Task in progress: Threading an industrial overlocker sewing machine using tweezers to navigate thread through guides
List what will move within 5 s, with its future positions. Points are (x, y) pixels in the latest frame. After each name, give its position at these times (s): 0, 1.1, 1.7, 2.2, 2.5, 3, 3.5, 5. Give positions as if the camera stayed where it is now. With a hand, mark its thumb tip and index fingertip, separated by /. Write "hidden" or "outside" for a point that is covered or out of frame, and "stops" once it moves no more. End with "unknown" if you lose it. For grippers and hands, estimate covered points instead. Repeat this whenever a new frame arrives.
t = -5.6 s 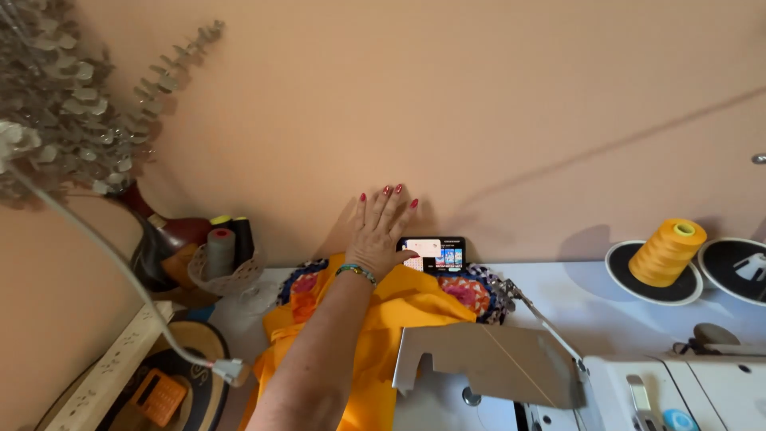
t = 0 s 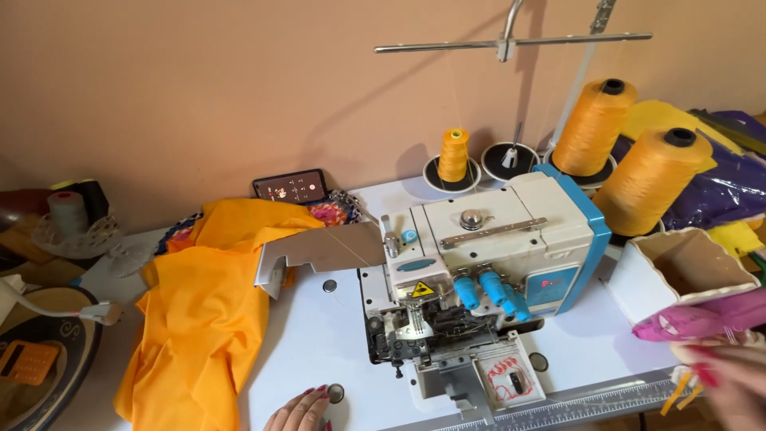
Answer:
metal tweezers: hidden (520, 338) (515, 339) (514, 339) (510, 339) (503, 334) (498, 333) (561, 364)
left hand: (324, 415)/(326, 397) (335, 418)/(333, 399) (328, 414)/(333, 400) (332, 417)/(332, 400) (331, 415)/(333, 399) (443, 378)/(445, 377) (472, 340)/(471, 351) (462, 350)/(466, 362)
right hand: (716, 424)/(680, 367) (499, 336)/(498, 325) (494, 335)/(493, 325) (493, 335)/(492, 326) (491, 335)/(491, 327) (483, 332)/(484, 325) (479, 333)/(485, 331) (547, 376)/(559, 383)

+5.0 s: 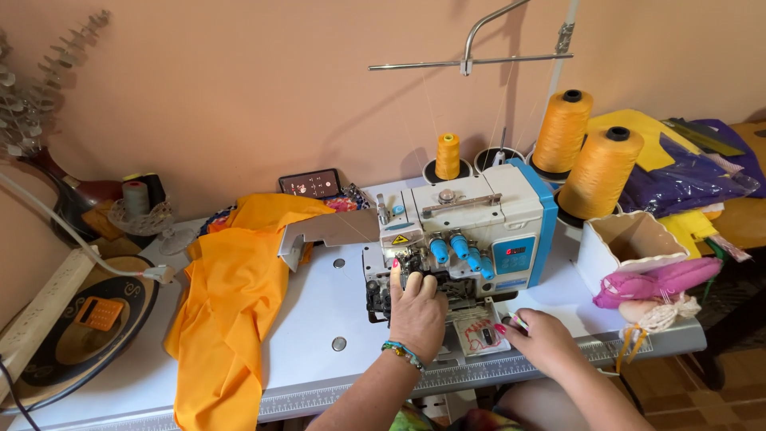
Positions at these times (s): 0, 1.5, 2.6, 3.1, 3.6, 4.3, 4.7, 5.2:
metal tweezers: (518, 321) (490, 349) (456, 383) (438, 379) (430, 381) stops
strand of yellow thread: hidden (446, 352) (424, 359) (418, 367) stops
left hand: (433, 303)/(435, 312) (432, 355)/(422, 366) (420, 370)/(408, 373) (415, 374)/(409, 378) (416, 377)/(410, 381) stops
right hand: (506, 330)/(516, 337) (493, 359)/(479, 355) (473, 397)/(460, 387) (451, 394)/(437, 393) (444, 391)/(431, 398) stops

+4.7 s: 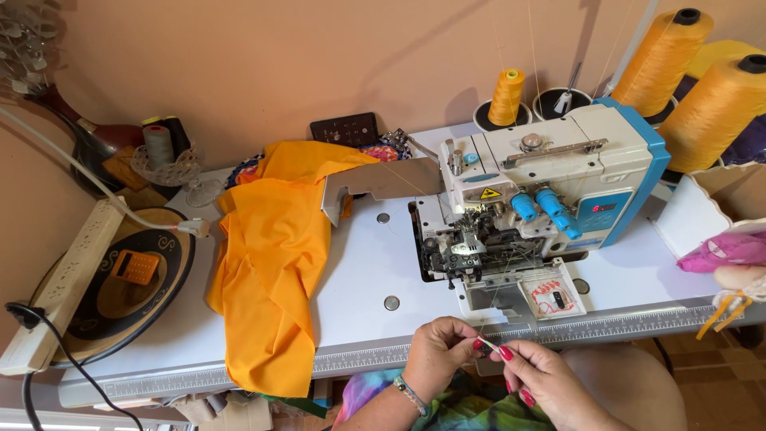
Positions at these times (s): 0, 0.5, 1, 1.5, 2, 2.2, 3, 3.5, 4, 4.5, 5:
metal tweezers: (491, 344) (492, 342) (492, 342) (492, 342) (487, 353) (509, 359) (522, 356) (509, 336) (500, 339) (510, 342) (494, 340)
strand of yellow thread: (480, 332) (481, 331) (481, 332) (481, 331) (475, 324) (472, 322) (483, 307) (471, 313) (467, 331) (472, 327) (464, 329)
left hand: (482, 340)/(478, 343) (482, 342)/(480, 340) (482, 342)/(479, 342) (479, 344)/(474, 335) (474, 328)/(478, 337) (477, 346)/(468, 332) (480, 311)/(470, 318) (461, 314)/(462, 315) (459, 342)/(454, 328) (471, 329)/(466, 332) (460, 336)/(451, 325)
right hand: (505, 355)/(491, 360) (507, 351)/(493, 360) (506, 349)/(493, 360) (506, 349)/(493, 360) (503, 362)/(495, 365) (528, 371)/(512, 362) (535, 369)/(521, 366) (524, 356)/(510, 353) (514, 351)/(502, 360) (522, 354)/(510, 361) (506, 352)/(493, 358)

